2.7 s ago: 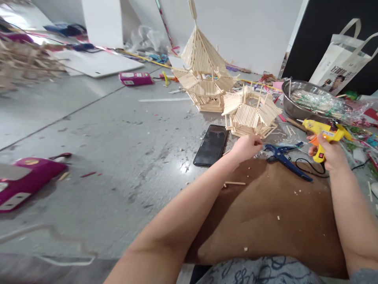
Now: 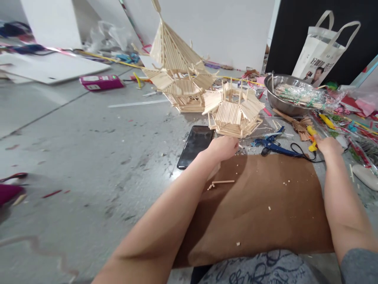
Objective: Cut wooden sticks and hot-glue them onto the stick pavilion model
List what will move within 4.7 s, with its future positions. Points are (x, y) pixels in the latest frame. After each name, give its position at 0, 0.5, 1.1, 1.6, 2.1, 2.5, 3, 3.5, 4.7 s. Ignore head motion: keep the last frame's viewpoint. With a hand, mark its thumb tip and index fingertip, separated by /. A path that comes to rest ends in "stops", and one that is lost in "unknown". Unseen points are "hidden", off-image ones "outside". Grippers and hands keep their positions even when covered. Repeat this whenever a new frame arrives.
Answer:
short wooden stick: hidden (275, 115) (274, 120) (266, 139) (264, 140) (246, 125) (242, 118) stops
left hand: (235, 147)/(235, 149) (247, 150)/(246, 150) (254, 144)/(255, 146) (263, 143)/(256, 149) (260, 146)/(259, 151) (246, 127)/(247, 133) (244, 123)/(244, 129) (242, 122)/(244, 128) (243, 121)/(241, 130)
right hand: (314, 135)/(323, 143) (278, 125)/(278, 123) (271, 123)/(272, 123) (264, 139)/(265, 139) (365, 114)/(340, 123) (289, 121)/(297, 107) (248, 127)/(239, 121) (249, 128)/(240, 121) (243, 124)/(238, 116)

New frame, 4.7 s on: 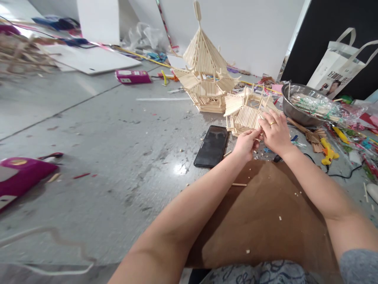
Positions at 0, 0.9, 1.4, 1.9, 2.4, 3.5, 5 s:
blue cutting pliers: (294, 141) (294, 141) (294, 141) (294, 141) (294, 141) (294, 141) (300, 131)
short wooden stick: (261, 124) (261, 125) (261, 125) (261, 128) (261, 129) (281, 156) (270, 138)
left hand: (262, 127)/(259, 135) (262, 130)/(259, 134) (264, 129)/(260, 134) (261, 133)/(259, 133) (261, 129)/(260, 132) (281, 162)/(279, 165) (272, 141)/(270, 148)
right hand: (261, 129)/(256, 121) (268, 133)/(261, 122) (267, 134)/(260, 125) (275, 139)/(269, 130) (279, 142)/(273, 133) (282, 151)/(280, 153) (314, 143)/(302, 151)

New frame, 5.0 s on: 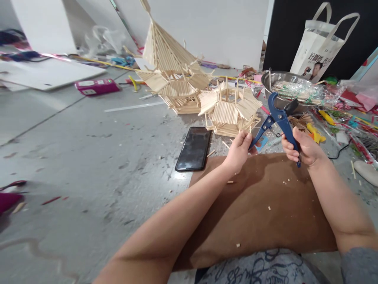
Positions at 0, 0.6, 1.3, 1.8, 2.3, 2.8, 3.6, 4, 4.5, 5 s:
blue cutting pliers: (279, 120) (286, 134) (270, 141) (269, 142) (270, 142) (269, 142) (269, 143) (269, 144) (271, 142) (274, 133)
short wooden stick: (250, 131) (260, 138) (257, 138) (256, 139) (256, 139) (257, 139) (256, 140) (257, 141) (260, 142) (255, 136)
left hand: (252, 134)/(252, 142) (259, 142)/(257, 147) (256, 144)/(257, 146) (256, 144)/(257, 147) (256, 145)/(256, 149) (257, 145)/(257, 147) (256, 145)/(257, 148) (257, 145)/(258, 148) (257, 146)/(256, 148) (254, 140)/(253, 146)
right hand: (292, 130)/(283, 140) (285, 144)/(270, 135) (273, 151)/(272, 141) (272, 153)/(271, 143) (272, 153)/(272, 144) (272, 153)/(271, 144) (273, 153)/(272, 144) (272, 154)/(273, 148) (270, 153)/(274, 150) (270, 141)/(279, 135)

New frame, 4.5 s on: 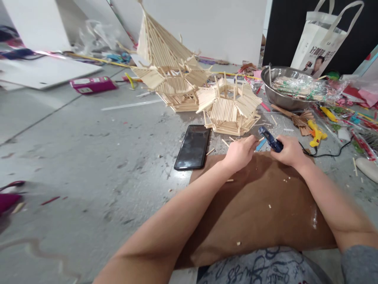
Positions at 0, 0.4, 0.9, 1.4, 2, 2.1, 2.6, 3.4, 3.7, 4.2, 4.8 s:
yellow hot glue gun: (317, 134) (317, 134) (317, 134) (318, 131) (311, 108) (292, 106) hidden (234, 111) (233, 112) (234, 112) (235, 117)
blue cutting pliers: (271, 140) (275, 130) (271, 139) stops
short wooden stick: (260, 140) (254, 133) (246, 126) (249, 127) (241, 122) stops
left hand: (256, 143)/(256, 146) (253, 138)/(253, 144) (247, 130)/(247, 138) (249, 134)/(249, 141) (243, 130)/(243, 134) stops
right hand: (271, 151)/(274, 148) (270, 138)/(280, 133) (289, 126)/(292, 126) (316, 132)/(318, 137) (310, 120)/(311, 117) (298, 120)/(296, 115) (271, 119)/(272, 126) (268, 124)/(274, 132) (268, 125)/(274, 132) (266, 127)/(273, 133) (264, 130)/(273, 136)

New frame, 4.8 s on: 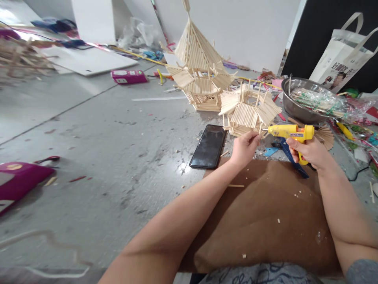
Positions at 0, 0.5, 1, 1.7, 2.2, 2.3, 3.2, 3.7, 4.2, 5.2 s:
yellow hot glue gun: (293, 136) (291, 125) (301, 129) (295, 129) (290, 127) (288, 126) (283, 127) stops
short wooden stick: (260, 129) (255, 127) (258, 127) (258, 126) (259, 123) stops
left hand: (259, 137)/(260, 140) (257, 133)/(256, 138) (262, 133)/(257, 138) (261, 130)/(255, 135) (260, 129)/(254, 134) (260, 129)/(254, 134) (260, 128)/(256, 134) stops
right hand: (285, 141)/(292, 148) (282, 131)/(286, 135) (293, 133)/(295, 137) (287, 135)/(289, 141) (282, 132)/(285, 140) (279, 132)/(284, 141) (275, 133)/(278, 138) stops

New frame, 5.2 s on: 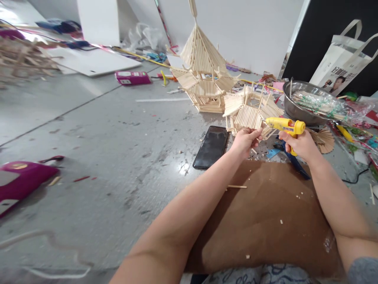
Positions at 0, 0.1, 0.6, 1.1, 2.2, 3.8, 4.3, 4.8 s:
yellow hot glue gun: (288, 128) (287, 128) (287, 128) (290, 127) (288, 127) (338, 150) (334, 151) (329, 152)
left hand: (263, 128)/(260, 135) (263, 128)/(260, 135) (263, 128)/(260, 135) (262, 129)/(260, 135) (262, 128)/(259, 134) (274, 142)/(271, 151) (274, 165)/(272, 170) (270, 170)/(268, 171)
right hand: (279, 134)/(281, 140) (279, 134)/(281, 140) (279, 135)/(281, 140) (282, 134)/(283, 140) (280, 133)/(281, 139) (339, 144)/(334, 148) (337, 142)/(329, 147) (331, 148)/(333, 153)

